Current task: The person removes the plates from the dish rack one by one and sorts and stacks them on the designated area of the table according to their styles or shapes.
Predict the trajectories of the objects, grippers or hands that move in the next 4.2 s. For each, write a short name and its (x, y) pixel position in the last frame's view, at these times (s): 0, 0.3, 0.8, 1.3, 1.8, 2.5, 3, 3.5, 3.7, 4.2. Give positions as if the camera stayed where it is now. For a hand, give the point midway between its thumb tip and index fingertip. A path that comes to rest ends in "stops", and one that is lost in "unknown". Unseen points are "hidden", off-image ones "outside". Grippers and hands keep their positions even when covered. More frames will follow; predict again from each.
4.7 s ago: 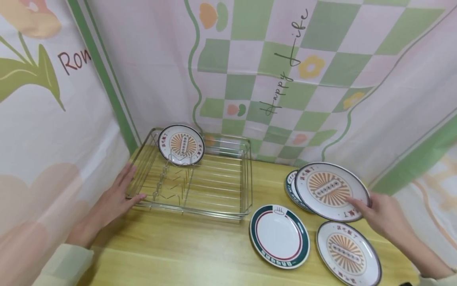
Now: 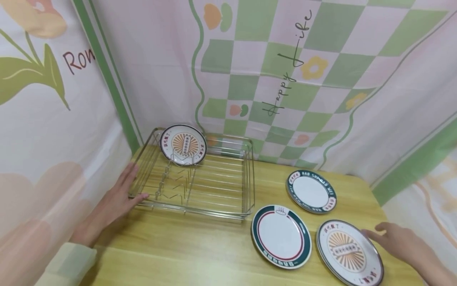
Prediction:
right hand: (381, 231) (361, 205) (315, 170) (272, 152) (242, 142) (216, 143) (208, 146) stops

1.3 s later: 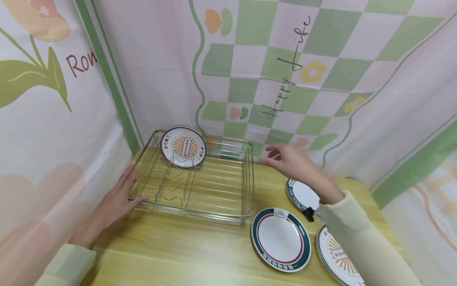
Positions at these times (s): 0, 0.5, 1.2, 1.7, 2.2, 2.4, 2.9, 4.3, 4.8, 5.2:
white plate with orange sunburst: (184, 148) (184, 148) (184, 148) (184, 147) (184, 147) (183, 148) (183, 148) (204, 130) (220, 129) (237, 135)
right hand: (272, 154) (242, 144) (216, 145) (208, 148) (208, 148) (207, 147) (208, 147) (230, 133) (246, 133) (264, 140)

